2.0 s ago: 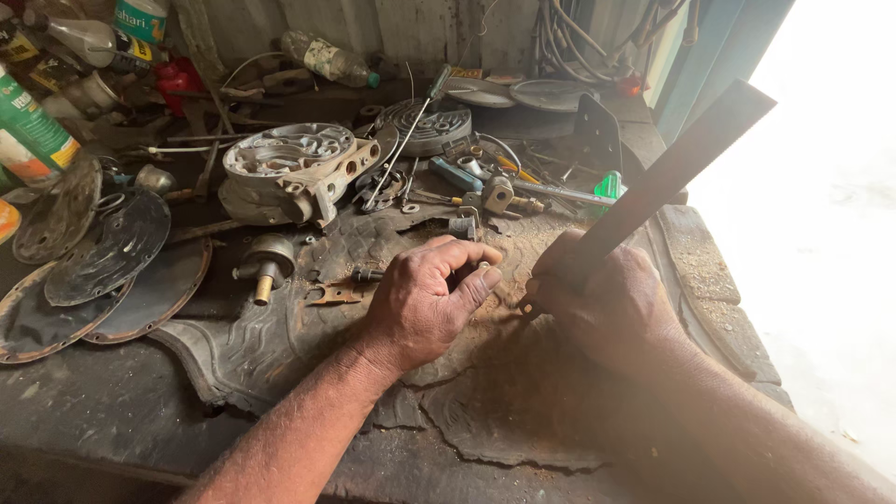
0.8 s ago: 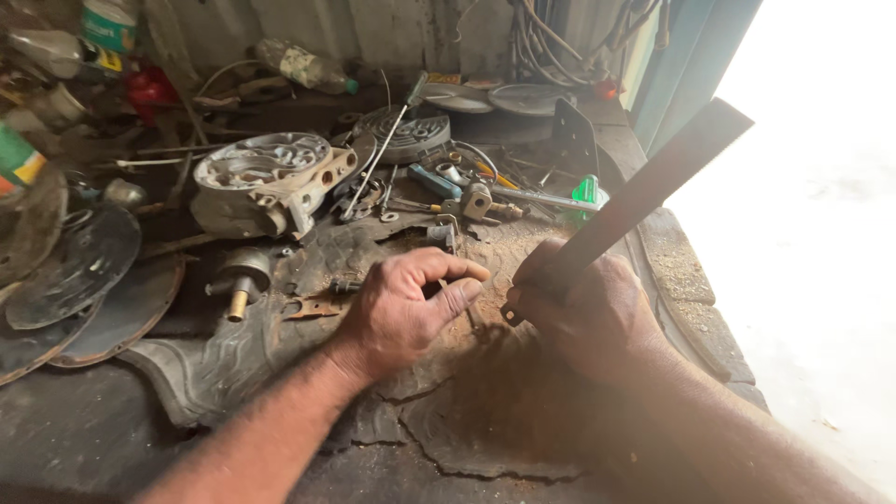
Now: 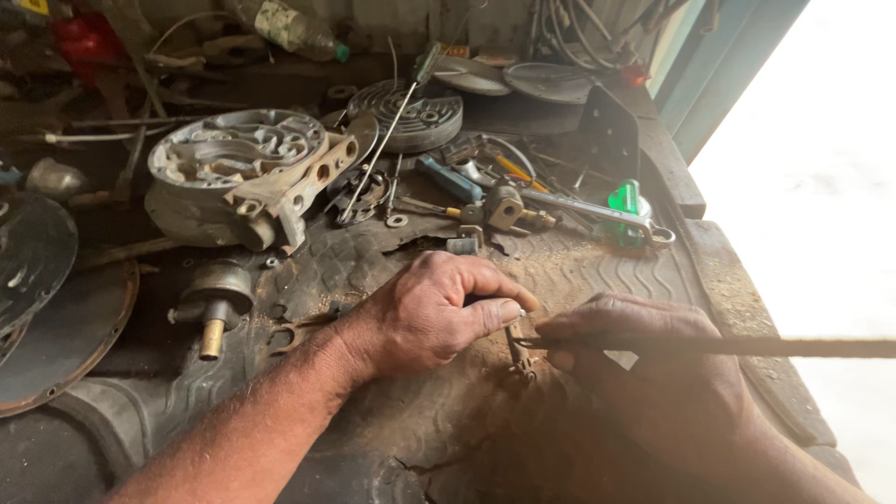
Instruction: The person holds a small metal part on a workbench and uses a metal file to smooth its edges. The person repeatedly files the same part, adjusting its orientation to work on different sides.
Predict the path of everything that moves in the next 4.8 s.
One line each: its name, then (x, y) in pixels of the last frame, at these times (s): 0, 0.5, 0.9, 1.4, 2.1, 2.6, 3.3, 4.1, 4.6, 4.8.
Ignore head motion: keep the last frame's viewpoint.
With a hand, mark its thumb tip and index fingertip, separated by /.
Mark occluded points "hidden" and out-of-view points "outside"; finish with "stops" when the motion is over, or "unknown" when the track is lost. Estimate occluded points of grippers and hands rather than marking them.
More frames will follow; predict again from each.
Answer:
long flat metal file blade: (714, 346) (697, 392) (537, 386) (532, 382) (516, 374) (671, 484) (542, 400) (777, 405) (786, 376) (794, 362)
small metal lever part: (517, 347) (513, 346) (518, 358) (522, 360) (518, 359) (518, 364) (529, 367) (531, 358) (559, 373) (559, 372)
left hand: (515, 315)/(530, 306) (513, 313)/(528, 308) (509, 330)/(520, 321) (513, 340)/(518, 332) (513, 339)/(519, 331) (507, 343)/(518, 330) (501, 344)/(503, 338) (505, 330)/(517, 330) (519, 372)/(535, 350) (524, 383)/(542, 358)
right hand: (560, 359)/(549, 336) (564, 366)/(549, 342) (571, 425)/(565, 404) (560, 421)/(557, 411) (548, 425)/(527, 400) (591, 418)/(548, 394) (573, 441)/(568, 422) (670, 385)/(655, 362) (648, 363)/(636, 340) (656, 355)/(647, 337)

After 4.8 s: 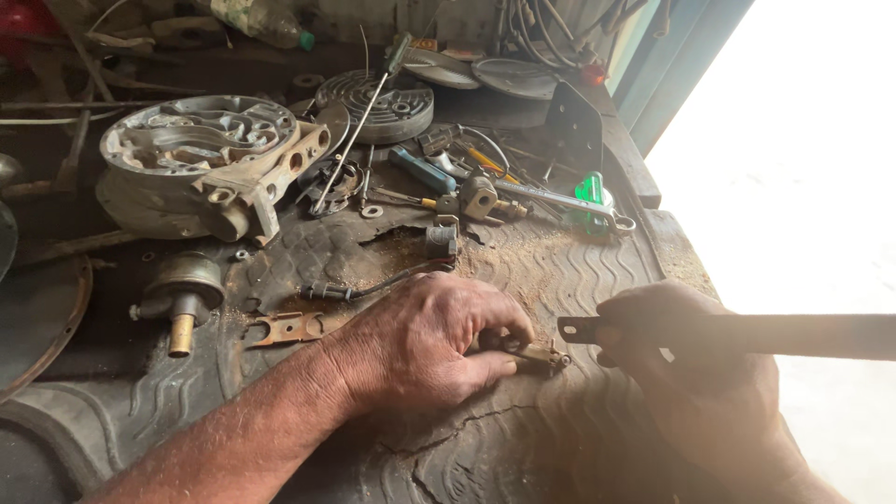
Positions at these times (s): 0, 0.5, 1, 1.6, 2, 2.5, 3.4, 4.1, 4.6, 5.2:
long flat metal file blade: (742, 335) (752, 337) (750, 310) (754, 292) (750, 285) (750, 301) (739, 328) (746, 343) (659, 370) (715, 360)
small metal lever part: (538, 356) (545, 347) (534, 333) (536, 334) (533, 328) (539, 330) (536, 328) (528, 324) (513, 335) (506, 325)
left hand: (505, 368)/(520, 343) (529, 361)/(521, 344) (517, 367)/(518, 344) (531, 355)/(527, 334) (522, 350)/(518, 330) (518, 365)/(516, 347) (526, 369)/(517, 350) (511, 379)/(489, 361) (516, 363)/(548, 301) (506, 359)/(527, 292)
right hand: (623, 336)/(614, 319) (621, 332)/(614, 318) (616, 334)/(608, 315) (607, 318)/(607, 300) (603, 317)/(604, 302) (600, 349)/(596, 337) (570, 354)/(557, 350) (606, 316)/(586, 300) (580, 336)/(573, 303) (601, 345)/(574, 300)

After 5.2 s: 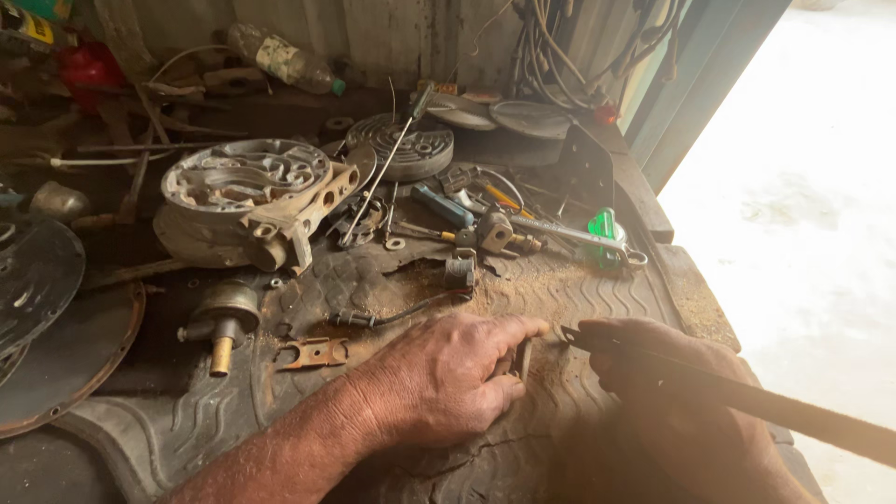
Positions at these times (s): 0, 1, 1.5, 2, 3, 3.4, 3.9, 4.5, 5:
long flat metal file blade: (735, 395) (677, 465) (552, 402) (650, 493) (704, 453) (707, 455) (707, 461) (711, 465) (714, 487)
small metal lever part: (525, 356) (521, 362) (517, 359) (520, 360) (527, 366) (527, 368) (527, 369) (531, 374) (529, 363)
left hand: (525, 388)/(545, 323) (519, 407)/(534, 328) (516, 403)/(515, 337) (516, 404)/(514, 336) (531, 412)/(528, 333) (531, 416)/(529, 333) (530, 416)/(530, 335) (531, 419)/(528, 344) (532, 406)/(528, 338)
right hand: (620, 377)/(592, 331) (589, 409)/(577, 360) (574, 455)/(561, 430) (552, 435)/(535, 417) (593, 423)/(598, 388) (600, 419)/(600, 389) (592, 424)/(600, 387) (596, 431)/(606, 397) (593, 428)/(587, 408)

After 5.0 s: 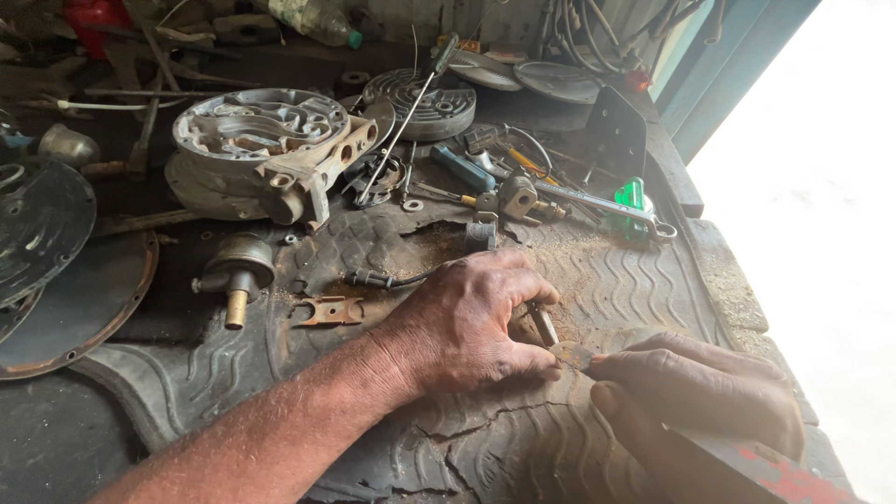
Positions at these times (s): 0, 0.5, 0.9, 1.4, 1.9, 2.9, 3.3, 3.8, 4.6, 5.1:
long flat metal file blade: (728, 451) (713, 454) (720, 440) (721, 434) (698, 436) (698, 447) (687, 444) (667, 460) (752, 392) (562, 336)
left hand: (544, 369)/(542, 303) (543, 365)/(542, 306) (542, 365)/(542, 300) (542, 358)/(535, 303) (540, 369)/(531, 308) (547, 366)/(536, 308) (543, 363)/(531, 307) (541, 367)/(525, 312) (545, 375)/(557, 290) (544, 377)/(561, 275)
right hand: (606, 392)/(601, 372) (580, 381)/(580, 360) (604, 378)/(600, 357) (585, 363)/(582, 346) (588, 356)/(587, 341) (579, 373)/(577, 348) (572, 371)/(572, 345) (568, 379)/(566, 345) (630, 334)/(632, 299) (594, 387)/(579, 369)

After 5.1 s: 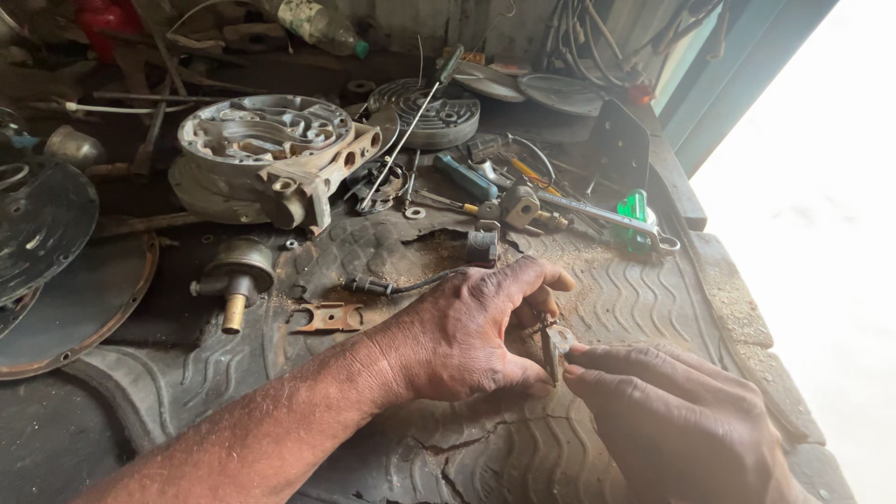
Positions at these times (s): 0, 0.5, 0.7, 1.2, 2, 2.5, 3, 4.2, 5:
long flat metal file blade: (563, 346) (690, 383) (749, 401) (758, 370) (728, 420) (716, 460) (804, 402) (805, 290) (774, 278)
small metal lever part: (549, 350) (546, 344) (559, 341) (567, 322) (574, 324) (579, 326) (576, 327) (565, 325) (572, 333)
left hand: (545, 386)/(563, 284) (542, 378)/(564, 280) (531, 377)/(568, 305) (547, 360)/(570, 329) (557, 371)/(555, 363) (568, 380)/(543, 374) (558, 365)/(539, 361) (548, 363)/(537, 364) (548, 367)/(552, 352)
right hand: (594, 397)/(579, 379) (598, 351)/(592, 344) (628, 348)/(622, 330) (649, 347)/(633, 319) (625, 368)/(627, 349) (626, 366)/(615, 345) (638, 338)/(633, 314) (655, 316)/(639, 293) (656, 318)/(645, 306)

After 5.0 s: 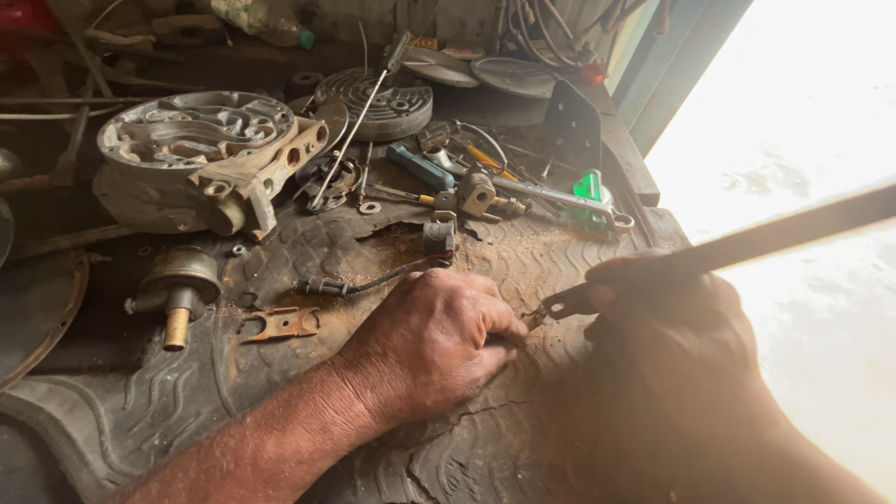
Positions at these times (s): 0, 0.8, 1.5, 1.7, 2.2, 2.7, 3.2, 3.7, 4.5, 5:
long flat metal file blade: (721, 252) (732, 255) (731, 262) (719, 254) (739, 264) (723, 253) (750, 274) (737, 236) (719, 263) (730, 194)
small metal lever part: (532, 321) (527, 316) (535, 328) (534, 329) (544, 331) (541, 338) (542, 335) (534, 329) (535, 320) (522, 323)
left hand: (510, 356)/(514, 341) (512, 345)/(516, 324) (509, 352)/(523, 328) (506, 353)/(522, 331) (520, 355)/(520, 342) (504, 363)/(518, 346) (517, 365)/(523, 346) (515, 362)/(527, 338) (511, 347)/(520, 326) (494, 338)/(513, 309)
right hand: (615, 298)/(604, 288) (617, 300)/(600, 293) (623, 293)/(611, 271) (611, 322)/(594, 301) (664, 292)/(635, 260) (621, 309)/(610, 297) (660, 292)/(624, 288) (615, 316)/(602, 292) (602, 307)/(589, 285) (643, 291)/(622, 268)

